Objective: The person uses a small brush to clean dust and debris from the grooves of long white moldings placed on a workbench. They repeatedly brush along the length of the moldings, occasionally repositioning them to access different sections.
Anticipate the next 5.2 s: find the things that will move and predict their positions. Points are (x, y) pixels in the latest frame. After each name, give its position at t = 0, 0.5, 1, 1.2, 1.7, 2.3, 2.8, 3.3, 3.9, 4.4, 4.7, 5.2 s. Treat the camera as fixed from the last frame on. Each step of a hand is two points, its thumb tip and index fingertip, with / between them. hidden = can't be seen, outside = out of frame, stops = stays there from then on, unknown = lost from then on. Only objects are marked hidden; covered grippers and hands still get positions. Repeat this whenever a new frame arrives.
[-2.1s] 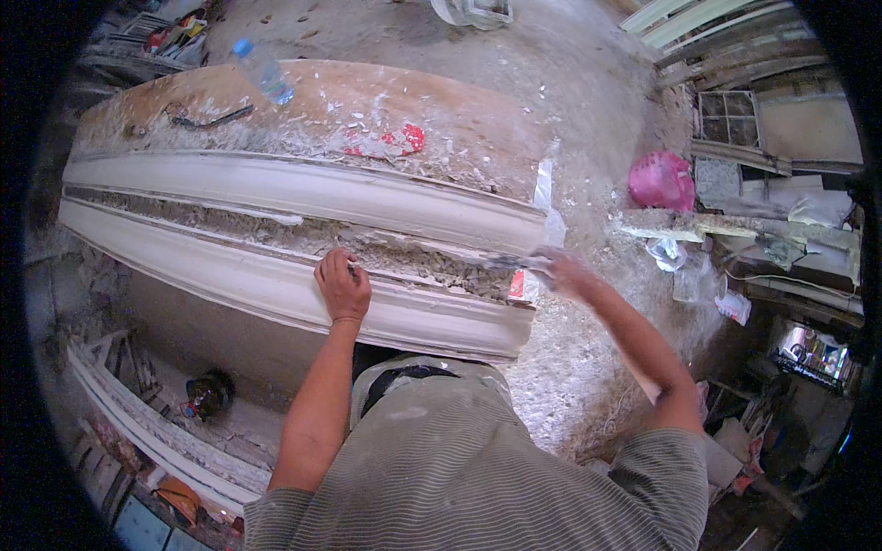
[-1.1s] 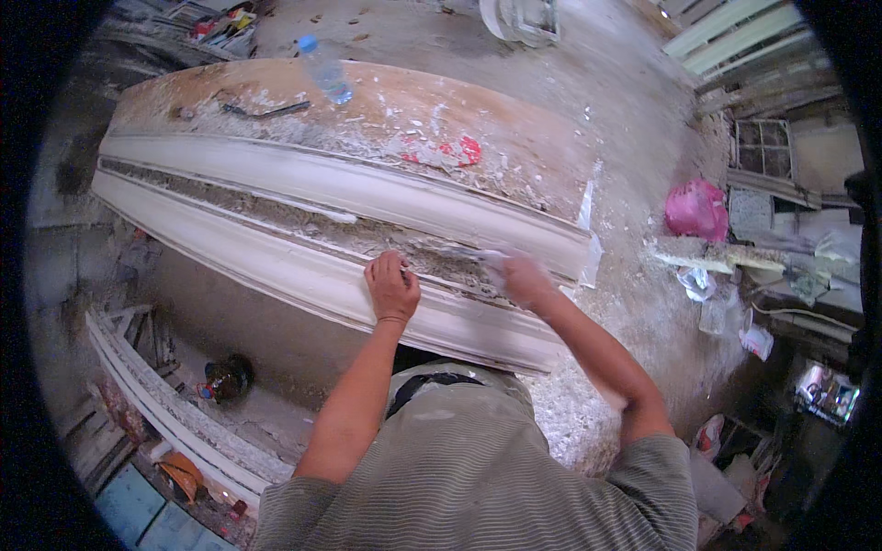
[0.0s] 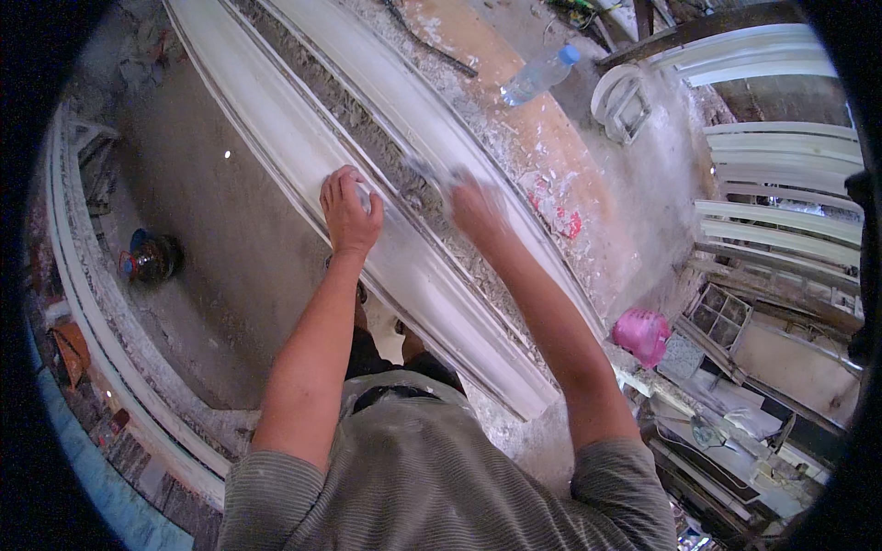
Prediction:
small plaster-covered scraper: (433, 175) (467, 218) (446, 190) (508, 287) (496, 247) (548, 365) (513, 311) (465, 219) (450, 184) (303, 41) (349, 84) outside
thin white plaster sliver: (455, 207) (455, 207) (455, 207) (455, 207) (455, 207) (447, 207) (449, 217) (297, 255) (218, 256) (218, 126) (160, 141) (120, 90)
left hand: (368, 192)/(357, 177) (369, 194)/(362, 182) (363, 194)/(359, 183) (362, 192)/(359, 181) (387, 187)/(381, 179) (447, 195)/(435, 191) (449, 211)/(443, 212) (303, 249)/(308, 240) (220, 251)/(226, 241) (221, 130)/(228, 129) (163, 145)/(169, 145) (121, 96)/(127, 95)
right hand: (450, 201)/(451, 194) (478, 229)/(478, 211) (461, 204)/(471, 203) (518, 298)/(521, 285) (500, 269)/(506, 251) (545, 365)/(550, 354) (512, 325)/(518, 310) (483, 240)/(482, 225) (465, 205)/(466, 194) (322, 61)/(322, 60) (363, 95)/(363, 89) outside

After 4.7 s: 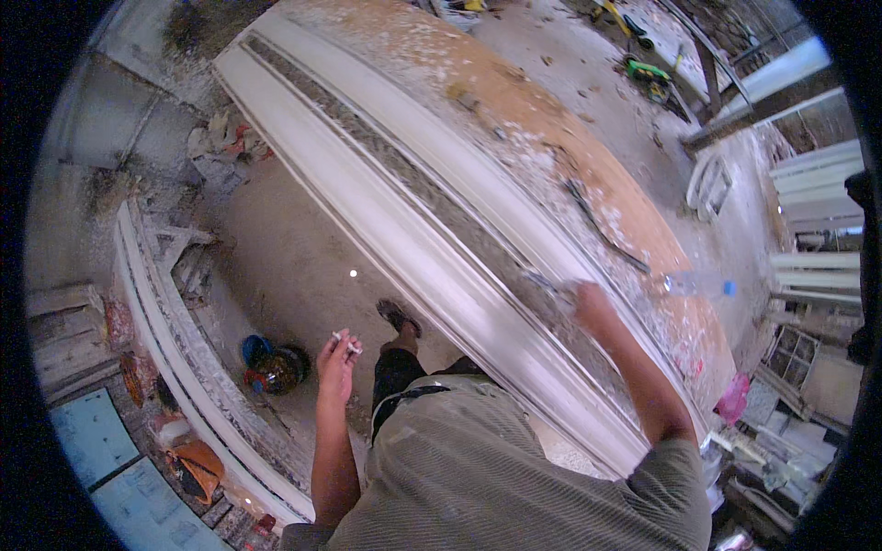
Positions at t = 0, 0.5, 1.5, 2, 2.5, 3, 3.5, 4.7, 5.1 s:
small plaster-covered scraper: (549, 285) (378, 116) (287, 60) (257, 38) (266, 27) (260, 24) (250, 32) (275, 7) (277, 14)
thin white plaster sliver: (346, 342) (231, 242) (179, 132) hidden hidden hidden hidden hidden hidden
left hand: (344, 339)/(346, 332) (235, 245)/(241, 242) (178, 138)/(182, 142) (174, 124)/(177, 127) (259, 59)/(265, 49) (276, 49)/(279, 48) (278, 52)/(283, 47) (269, 44)/(276, 33) (268, 45)/(274, 33)
right hand: (567, 303)/(562, 292) (399, 128)/(401, 122) (291, 64)/(297, 62) (259, 44)/(264, 45) (264, 31)/(269, 29) (260, 28)/(264, 27) (253, 32)/(256, 31) (277, 6)/(283, 4) (279, 15)/(284, 12)

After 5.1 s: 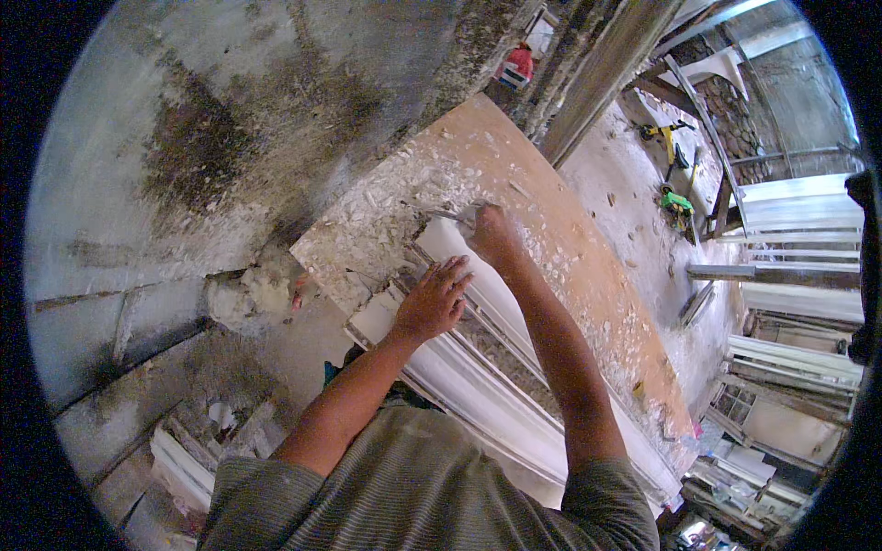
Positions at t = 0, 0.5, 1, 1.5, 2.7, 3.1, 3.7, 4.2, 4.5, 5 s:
small plaster-covered scraper: (459, 218) (489, 255) (516, 276) (524, 291) (538, 308) (457, 206) (481, 237) (513, 266) (562, 323) (519, 277)
left hand: (462, 301)/(469, 275) (461, 302)/(465, 278) (457, 302)/(466, 278) (452, 299)/(461, 278) (451, 301)/(456, 285) (457, 227)/(459, 221) (466, 237)/(467, 224) (497, 268)/(505, 255) (545, 317)/(552, 307) (506, 267)/(519, 271)
right hand: (473, 231)/(476, 221) (494, 269)/(496, 262) (513, 285)/(514, 284) (522, 301)/(521, 299) (530, 313)/(532, 310) (458, 290)/(488, 266) (505, 444)/(507, 439) (482, 463)/(485, 459) (487, 460)/(488, 455) (478, 495)/(479, 492)

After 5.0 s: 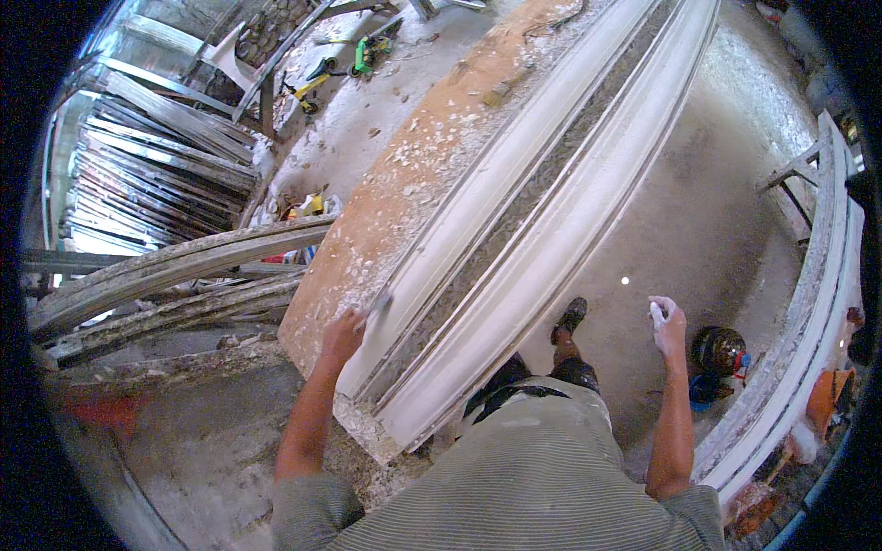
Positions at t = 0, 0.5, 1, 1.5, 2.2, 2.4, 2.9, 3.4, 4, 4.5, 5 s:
small plaster-covered scraper: (375, 306) (466, 184) (488, 157) (357, 330) (426, 238) (429, 230) (545, 74) (583, 21) outside outside outside
left hand: (365, 322)/(369, 308) (450, 199)/(450, 188) (473, 178)/(473, 165) (358, 342)/(359, 342) (429, 250)/(419, 241) (432, 248)/(423, 244) (547, 86)/(536, 84) (586, 28)/(578, 29) outside outside outside
right hand: (652, 305)/(650, 301) (669, 324)/(671, 320) (655, 331)/(658, 326) (641, 343)/(644, 337) (623, 282)/(623, 271) (599, 253)/(596, 239) (688, 178)/(684, 170) (751, 191)/(749, 189) (777, 191)/(776, 194) (760, 212)/(759, 220) (750, 40)/(750, 43)

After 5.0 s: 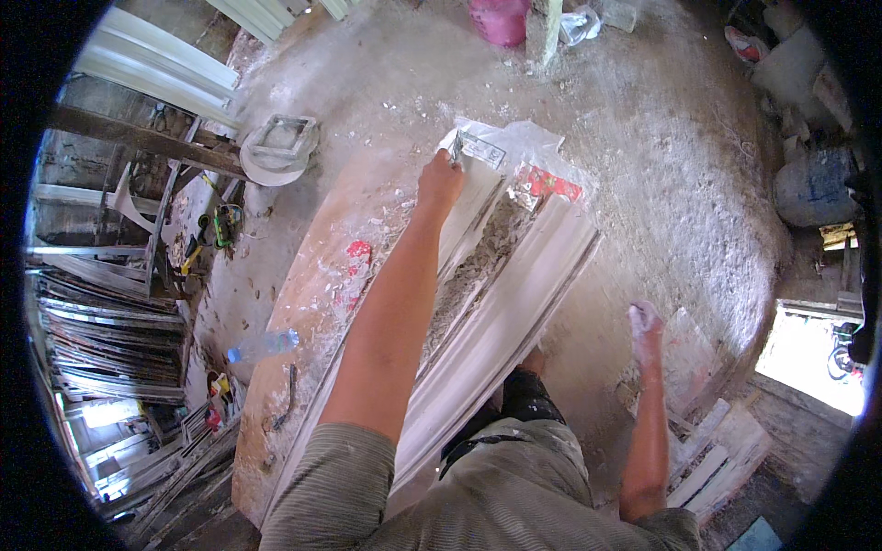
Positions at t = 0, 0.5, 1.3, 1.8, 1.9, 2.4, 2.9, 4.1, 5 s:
small plaster-covered scraper: (453, 149) (454, 178) (491, 146) (377, 322) (386, 316) (411, 257) (310, 422) (309, 428) (290, 444)
left hand: (454, 170)/(445, 162) (451, 205)/(452, 195) (372, 472)/(359, 480) (392, 461)/(380, 472) (393, 462)/(382, 472) (396, 453)/(383, 462) (384, 481)/(376, 471) (343, 523)/(337, 525) outside
right hand: (632, 313)/(631, 311) (539, 283)/(531, 276) (491, 154)/(484, 153) (399, 304)/(394, 301) (411, 296)/(406, 293) (435, 241)/(429, 234) (317, 411)/(320, 408) (313, 429)/(310, 425) (294, 452)/(296, 440)

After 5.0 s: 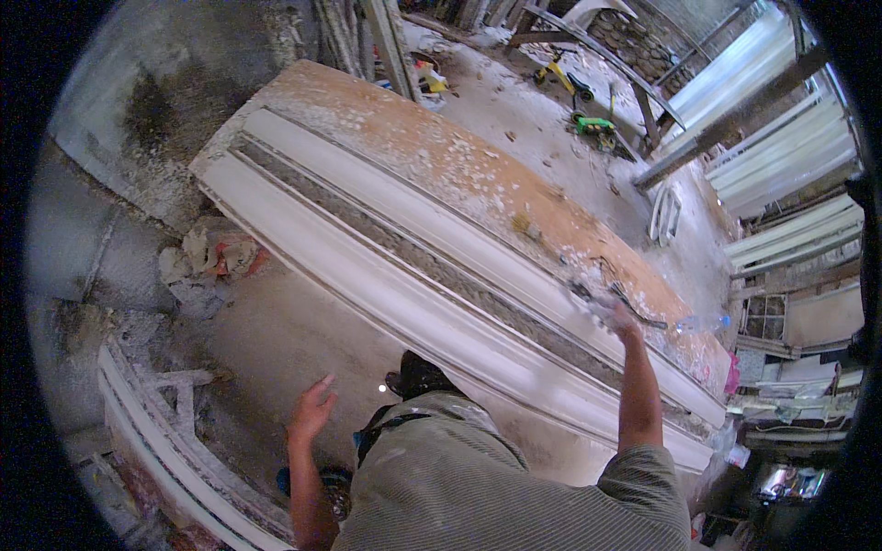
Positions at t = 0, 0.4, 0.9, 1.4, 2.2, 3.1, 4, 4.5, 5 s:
small plaster-covered scraper: (590, 298) (399, 173) (292, 124) (242, 198) (226, 205) (342, 116) (321, 162) (359, 132) (362, 113)
left hand: (338, 395)/(331, 377) (310, 356)/(304, 337) (230, 365)/(224, 365) (208, 312)/(206, 307) (177, 225)/(182, 219) (191, 210)/(197, 205) (227, 178)/(228, 184) (223, 164)/(224, 172) (220, 176)/(219, 181)
right hand: (593, 309)/(590, 304) (407, 186)/(412, 184) (297, 133)/(301, 132) (249, 206)/(256, 204) (226, 220)/(238, 220) (335, 129)/(341, 120) (326, 168)/(322, 172) (356, 152)/(366, 144) (315, 188)/(325, 180)

